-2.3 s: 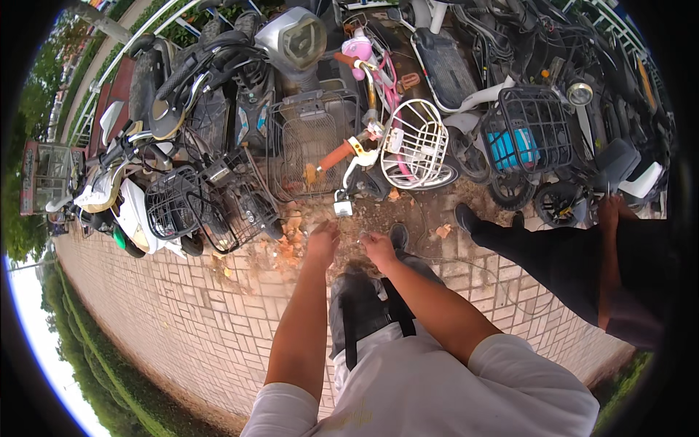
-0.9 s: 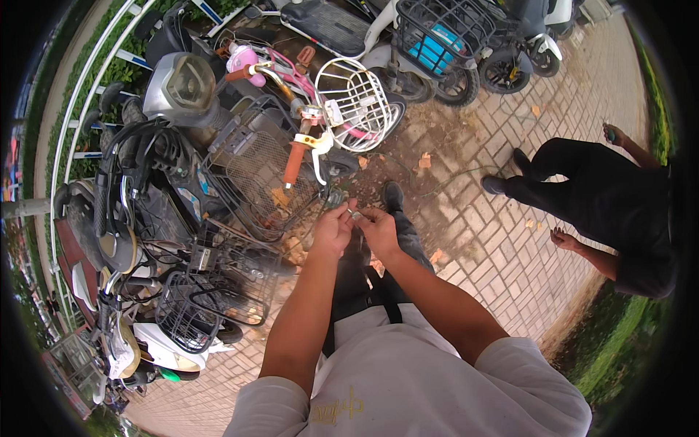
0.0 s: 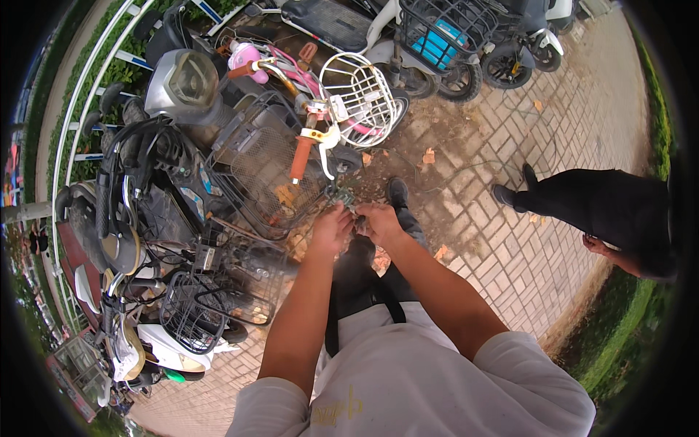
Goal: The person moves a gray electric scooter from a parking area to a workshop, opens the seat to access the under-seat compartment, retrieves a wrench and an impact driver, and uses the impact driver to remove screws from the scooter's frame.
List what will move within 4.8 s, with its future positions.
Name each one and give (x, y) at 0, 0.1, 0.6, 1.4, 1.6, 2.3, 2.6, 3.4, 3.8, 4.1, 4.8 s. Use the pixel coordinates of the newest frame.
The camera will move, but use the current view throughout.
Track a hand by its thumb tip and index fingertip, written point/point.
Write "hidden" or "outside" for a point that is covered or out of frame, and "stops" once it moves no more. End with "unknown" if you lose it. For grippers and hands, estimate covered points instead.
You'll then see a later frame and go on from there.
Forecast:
green cable: (448, 180) (448, 180) (448, 180) (448, 180) (434, 176) (392, 199) (483, 208) (611, 153) (606, 134) (585, 109) (566, 74)
metal padlock: (342, 200) (341, 199) (343, 199) (342, 217) (341, 208) (337, 207) (331, 204) hidden hidden hidden hidden
left hand: (337, 200)/(344, 203) (338, 201)/(345, 204) (341, 203)/(347, 204) (331, 212)/(334, 206) (332, 206)/(336, 204) (329, 204)/(331, 207) (334, 211)/(328, 210) (578, 164)/(571, 147) (522, 81)/(520, 86) (501, 67)/(502, 70) (492, 62)/(492, 63)
right hand: (358, 209)/(355, 209) (358, 208)/(357, 208) (355, 205)/(356, 214) (344, 208)/(343, 223) (344, 216)/(349, 212) (389, 215)/(397, 214) (486, 200)/(481, 209) (598, 147)/(588, 139) (559, 104)/(548, 108) (552, 95)/(547, 101) (510, 54)/(507, 57)

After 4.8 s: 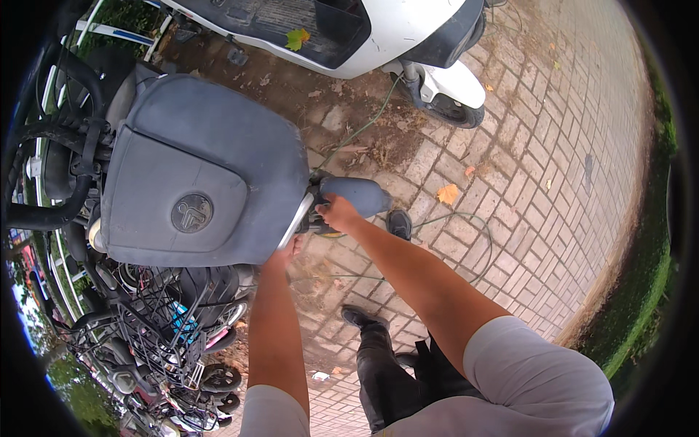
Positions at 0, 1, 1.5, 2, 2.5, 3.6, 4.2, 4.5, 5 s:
green cable: (453, 224) (588, 192) (531, 173) (643, 136) (611, 170) (557, 101) stops
left hand: (296, 232)/(298, 233) (411, 221)/(424, 217) (608, 213)/(601, 217) (562, 159)/(542, 157) (642, 151)/(641, 154) unknown

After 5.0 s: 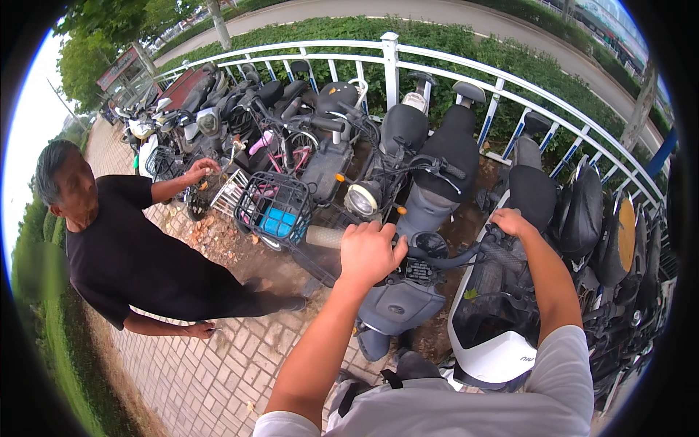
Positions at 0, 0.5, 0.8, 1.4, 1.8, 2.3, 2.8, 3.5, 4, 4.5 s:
gray electric scooter: (415, 246) (415, 246) (415, 246) (415, 246) (415, 246) (415, 246) (419, 235) (394, 234) (393, 239) (389, 260)
left hand: (403, 237)/(388, 238) (401, 238)/(389, 235) (400, 239)/(388, 235) (394, 239)/(383, 236) (381, 226)/(374, 223) (376, 216)/(371, 212) (374, 223)/(370, 217) (296, 196)/(299, 194) (284, 195)/(289, 196) (295, 234)/(297, 235)
right hand: (492, 217)/(494, 221) (491, 218)/(493, 221) (491, 219)/(493, 221) (489, 219)/(489, 222) (486, 223)/(488, 225) (483, 228)/(489, 230) (430, 264)/(442, 249) (342, 248)/(364, 251) (315, 250)/(335, 253) (325, 303)/(348, 307)

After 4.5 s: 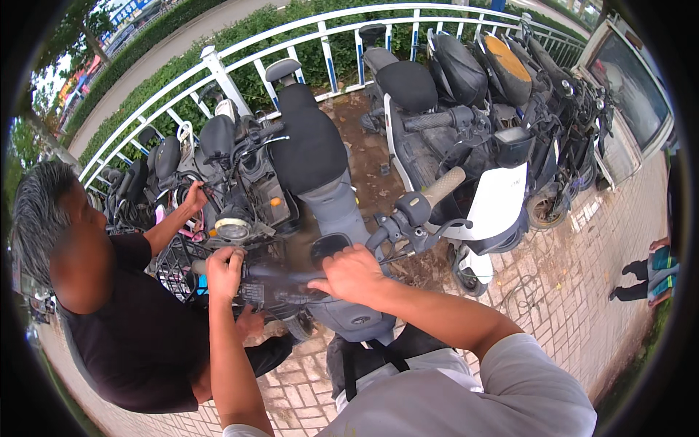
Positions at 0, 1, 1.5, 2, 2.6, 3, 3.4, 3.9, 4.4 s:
gray electric scooter: (333, 224) (390, 324) (422, 383) (437, 428) outside outside outside outside outside
left hand: (237, 254)/(240, 255) (318, 389)/(314, 385) outside outside unknown
right hand: (315, 286)/(337, 272) (495, 301)/(505, 293) (511, 419)/(504, 398) outside outside unknown

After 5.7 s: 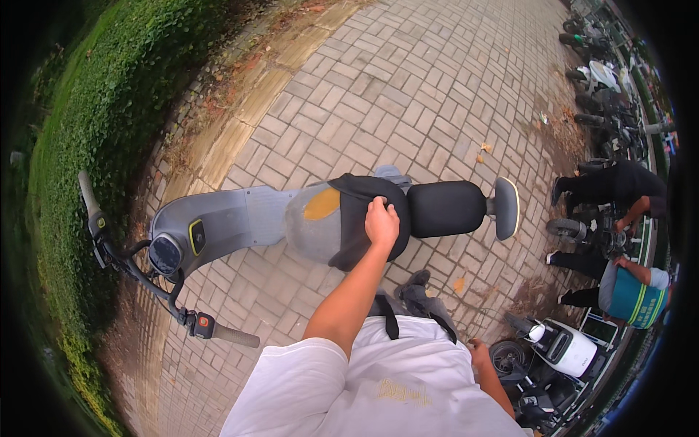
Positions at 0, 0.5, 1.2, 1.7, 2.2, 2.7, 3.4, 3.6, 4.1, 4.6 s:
black fabric seat cover: (368, 222) (360, 207) (360, 207) hidden hidden hidden hidden hidden hidden hidden
left hand: (393, 206)/(384, 202) (253, 215)/(240, 211) (560, 232)/(559, 216) (608, 239)/(605, 233) (619, 239)/(612, 242) (590, 259)/(583, 262) (583, 262)/(573, 263) (572, 250)/(563, 251) (566, 249)/(559, 247) (561, 256)/(554, 252)
right hand: (464, 347)/(470, 342) (467, 320)/(475, 314) (533, 261)/(526, 249) (584, 263)/(580, 254) (602, 250)/(600, 245) (562, 286)/(556, 285) (511, 324)/(503, 326) (514, 321)/(507, 323) (523, 320)/(515, 320) (516, 324)/(508, 326)

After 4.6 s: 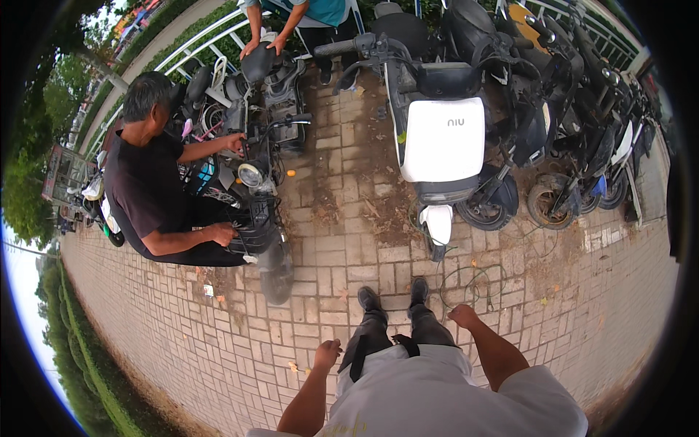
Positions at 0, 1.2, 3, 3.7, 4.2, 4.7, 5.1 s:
left hand: (337, 340)/(340, 347) (339, 348)/(341, 353) (300, 338)/(306, 342) (312, 341)/(318, 345) (318, 355)/(323, 359) (300, 368)/(313, 362) (294, 348)/(306, 347)
right hand: (447, 316)/(453, 318) (447, 301)/(452, 300) (398, 187)/(412, 179) (320, 191)/(330, 176) (387, 211)/(396, 214) (460, 265)/(467, 270) (439, 332)/(447, 333)

